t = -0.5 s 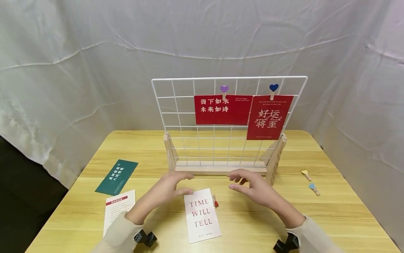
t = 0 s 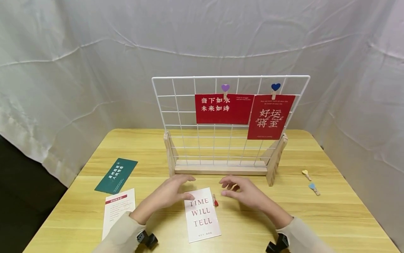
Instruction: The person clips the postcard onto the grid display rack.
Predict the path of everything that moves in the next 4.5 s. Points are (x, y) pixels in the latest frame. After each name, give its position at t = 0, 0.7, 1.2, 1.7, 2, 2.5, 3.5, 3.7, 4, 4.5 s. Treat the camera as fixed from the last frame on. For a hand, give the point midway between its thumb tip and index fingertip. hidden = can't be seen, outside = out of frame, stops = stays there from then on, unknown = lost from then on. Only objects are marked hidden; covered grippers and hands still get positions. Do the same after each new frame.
white TIME WILL TELL postcard: (202, 214) (202, 214) (202, 214) (201, 214) (201, 214) (200, 216) (198, 209) (198, 208) (197, 207) (195, 196)
red heart clothespin: (215, 202) (215, 202) (215, 200) (213, 199) (213, 200) (213, 198) (218, 195) (218, 196) (218, 194) (218, 184)
left hand: (196, 188) (193, 195) (192, 198) (191, 201) (190, 202) (191, 201) (191, 191) (191, 189) (192, 186) (190, 178)
right hand: (221, 188) (214, 195) (213, 198) (215, 200) (216, 200) (215, 198) (217, 199) (217, 199) (218, 198) (216, 185)

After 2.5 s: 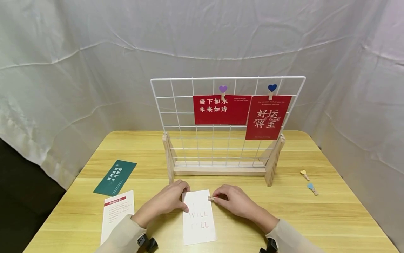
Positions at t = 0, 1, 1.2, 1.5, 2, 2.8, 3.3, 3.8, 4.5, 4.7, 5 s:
white TIME WILL TELL postcard: (199, 216) (196, 209) (196, 209) (196, 208) (194, 197) (187, 179) (185, 170) (182, 161) (179, 148) (178, 144) (177, 139)
red heart clothespin: (211, 199) (217, 196) (217, 196) (217, 195) (217, 184) (211, 167) (206, 160) (202, 151) (197, 133) (195, 128) (193, 120)
left hand: (190, 202) (190, 191) (190, 190) (190, 187) (189, 178) (182, 163) (178, 155) (175, 148) (170, 135) (169, 131) (167, 125)
right hand: (213, 199) (216, 199) (216, 200) (217, 198) (215, 186) (213, 169) (206, 160) (204, 149) (199, 131) (198, 125) (195, 117)

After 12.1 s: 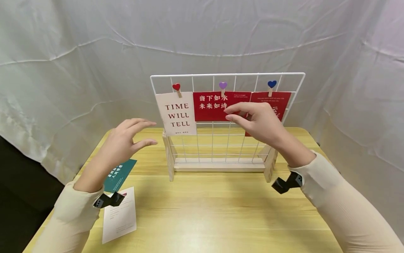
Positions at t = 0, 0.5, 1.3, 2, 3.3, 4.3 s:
left hand: (156, 134) (148, 146) (141, 161) (134, 176) (126, 198) (122, 200)
right hand: (228, 117) (252, 128) (285, 141) (297, 155) (306, 175) (307, 179)

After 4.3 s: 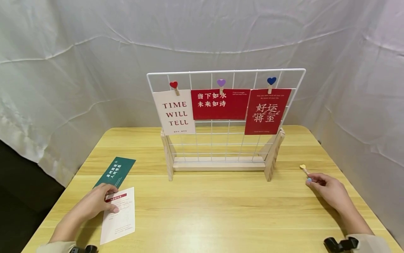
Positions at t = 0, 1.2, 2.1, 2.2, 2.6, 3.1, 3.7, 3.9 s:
white postcard with red header stripe: (118, 214) (120, 212) (128, 209) (129, 208) (131, 206) (134, 204) (142, 193) (147, 188)
light blue heart clothespin: (310, 181) (310, 182) (306, 176) (305, 176) (297, 172) (289, 168) (277, 163) (275, 162)
left hand: (120, 201) (121, 197) (123, 191) (124, 190) (126, 188) (131, 186) (141, 177) (144, 173)
right hand: (308, 178) (308, 179) (304, 173) (302, 172) (295, 169) (287, 166) (275, 161) (272, 160)

